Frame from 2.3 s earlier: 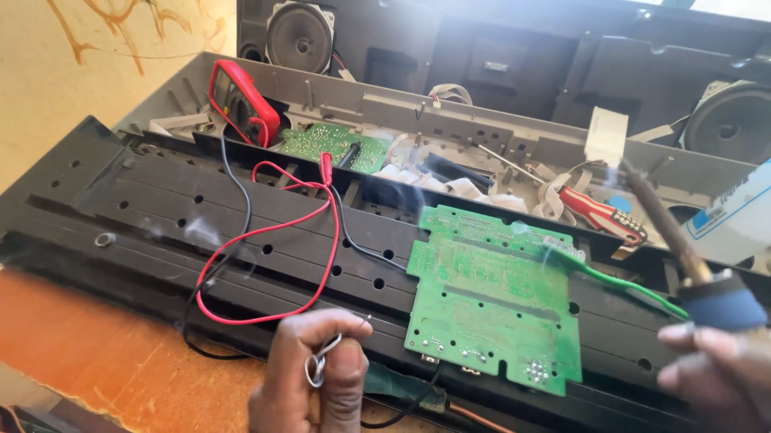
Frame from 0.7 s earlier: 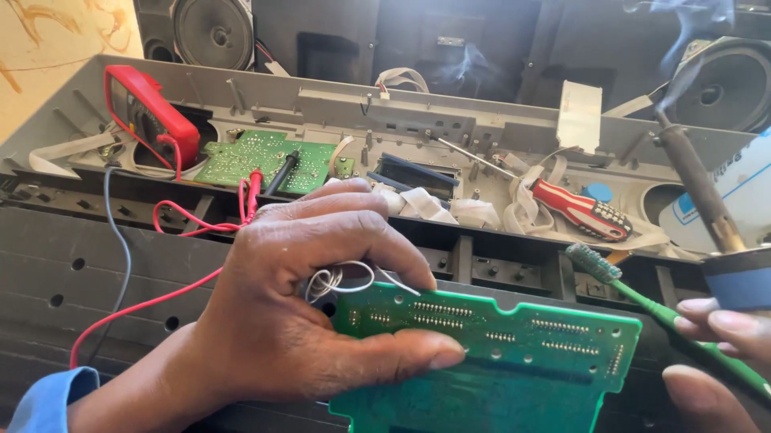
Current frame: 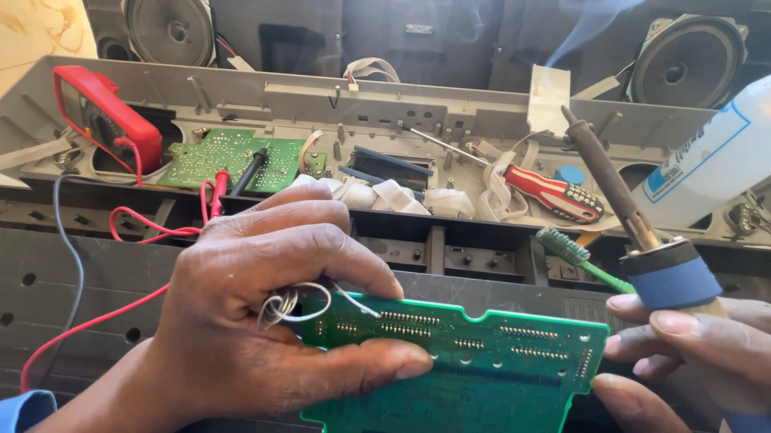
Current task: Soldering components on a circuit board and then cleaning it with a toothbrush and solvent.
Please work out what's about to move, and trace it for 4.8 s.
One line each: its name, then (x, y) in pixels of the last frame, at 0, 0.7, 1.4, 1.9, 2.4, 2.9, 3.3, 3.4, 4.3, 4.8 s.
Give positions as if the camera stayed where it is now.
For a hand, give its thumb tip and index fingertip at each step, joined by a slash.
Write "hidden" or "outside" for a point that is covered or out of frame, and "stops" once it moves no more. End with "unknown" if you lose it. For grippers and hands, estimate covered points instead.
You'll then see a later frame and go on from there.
large green circuit board: (448, 391) (464, 393) (445, 389) (434, 381) (430, 385) (416, 382) (422, 414) stops
blue-handled soldering iron: (663, 265) (673, 271) (658, 237) (603, 256) (601, 257) (605, 271) (622, 288) (663, 326) outside outside
coil of solder wire: (296, 304) (277, 345) (317, 314) (354, 270) (359, 268) (356, 252) (334, 213) (303, 184) hidden hidden
left hand: (430, 364)/(387, 297) (434, 387)/(383, 317) (431, 354)/(384, 311) (420, 320)/(388, 282) (417, 316)/(388, 280) (407, 288)/(376, 264) (386, 241)/(367, 219) (327, 207)/(327, 204) outside outside
right hand: (609, 387)/(668, 308) (630, 421)/(672, 314) (620, 354)/(669, 267) (546, 335)/(596, 247) (544, 325)/(594, 247) (556, 313)/(586, 254) (590, 308)/(586, 251) (661, 354)/(618, 270) outside outside

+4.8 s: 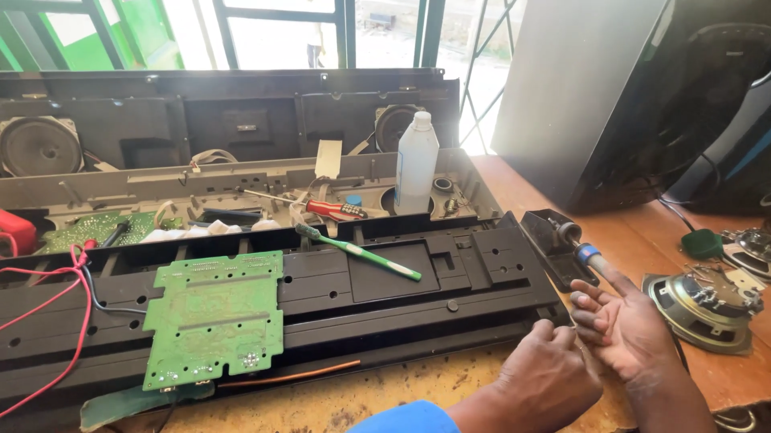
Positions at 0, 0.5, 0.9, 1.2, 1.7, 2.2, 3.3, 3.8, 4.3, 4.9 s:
large green circuit board: (217, 319) (217, 319) (217, 319) (217, 319) (221, 303) (221, 311) (233, 313) stops
translucent plastic solvent bottle: (416, 166) (416, 166) (420, 161) (408, 135) (330, 195) (327, 213) (269, 221) (234, 225) (292, 217) (346, 233)
left hand: (575, 369)/(569, 377) (596, 379)/(584, 356) (252, 226)/(265, 218) (194, 255)/(201, 255) (213, 248)/(181, 266) (220, 254)/(158, 278) (215, 254)/(179, 285) (213, 252)/(191, 282) (217, 253)/(184, 283) (219, 254)/(177, 281)
right hand: (604, 261)/(576, 284) (527, 213)/(530, 219) (398, 172)/(425, 162) (387, 156)/(409, 112) (327, 223)/(311, 167) (326, 219)/(305, 183) (305, 205)/(241, 191) (271, 215)/(204, 194) (312, 215)/(273, 184) (343, 250)/(328, 197)

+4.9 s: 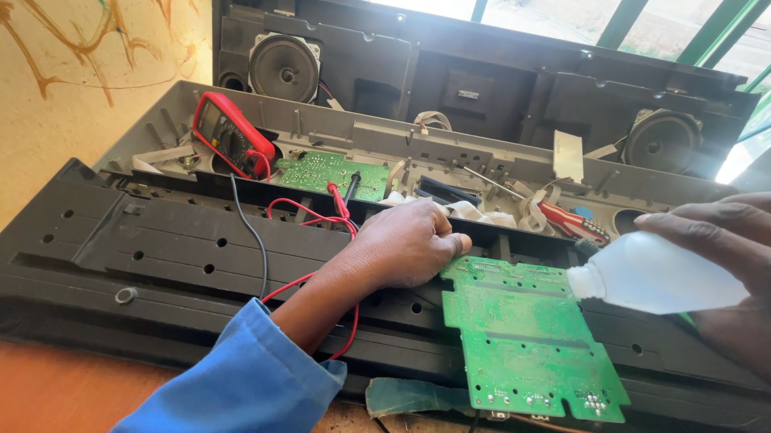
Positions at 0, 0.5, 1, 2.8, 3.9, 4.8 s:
translucent plastic solvent bottle: (660, 274) (605, 285) (601, 301) outside (697, 191) (697, 191)
green toothbrush: (687, 319) (687, 319) (687, 319) (687, 319) (687, 319) (544, 276)
right hand: (632, 289)/(645, 221) (666, 291)/(591, 225) (609, 304)/(582, 236) (730, 261)/(770, 189) (672, 244)/(695, 240) (586, 314)/(528, 275)

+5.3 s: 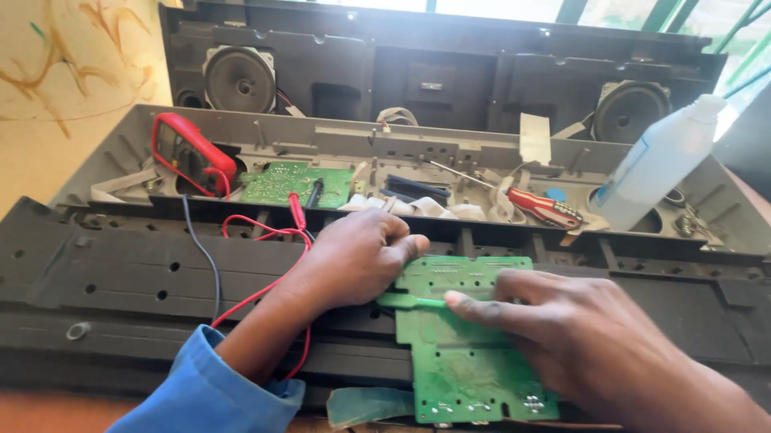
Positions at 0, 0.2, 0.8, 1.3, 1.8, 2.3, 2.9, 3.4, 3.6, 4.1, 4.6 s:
green toothbrush: (452, 306) (495, 271) (468, 277) (515, 282) (600, 305) (521, 313) (486, 318) (559, 413) (598, 418) (608, 417) (611, 428)
left hand: (427, 241)/(382, 266) (428, 242)/(382, 265) (419, 231)/(378, 261) (423, 289)/(398, 276) (422, 292)/(396, 276) (421, 287)/(394, 271) (422, 287)/(397, 269) (417, 287)/(390, 268) (420, 288)/(393, 271) (418, 286)/(393, 274) (422, 284)/(391, 267)
right hand: (512, 327)/(442, 304) (555, 304)/(491, 271) (527, 298)/(462, 276) (573, 310)/(511, 278) (660, 335)/(607, 294) (606, 354)/(522, 309) (565, 352)/(485, 315) outside/(565, 399) (682, 421)/(616, 371) outside/(607, 426) outside/(630, 430)

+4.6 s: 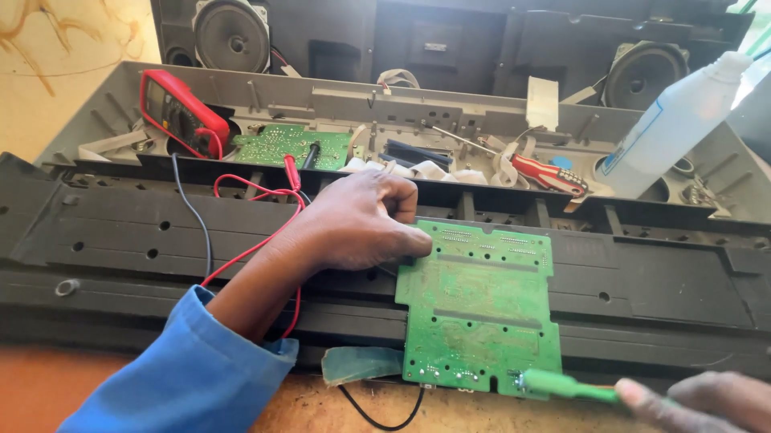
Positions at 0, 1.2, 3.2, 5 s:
green toothbrush: (605, 393) (515, 293) (500, 296) hidden
right hand: outside/(624, 395) (579, 322)/(521, 292) (516, 323)/(557, 351) unknown

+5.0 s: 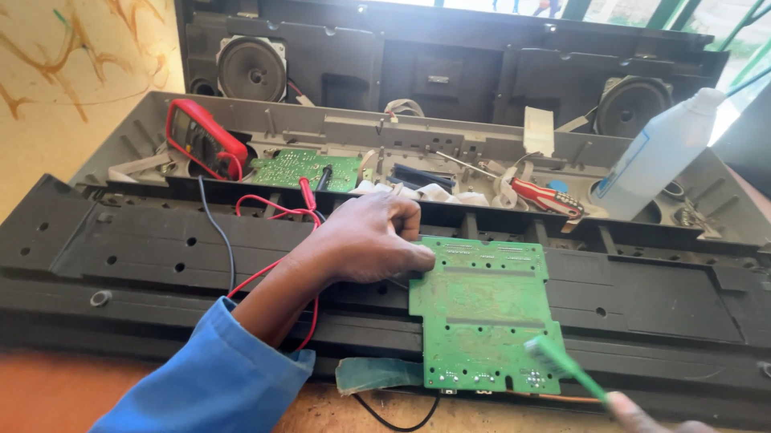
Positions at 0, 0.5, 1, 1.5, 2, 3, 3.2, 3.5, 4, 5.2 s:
green toothbrush: hidden hidden (493, 353) (488, 422) (494, 373) (577, 290) (531, 300) (579, 319) (582, 366) (580, 341)

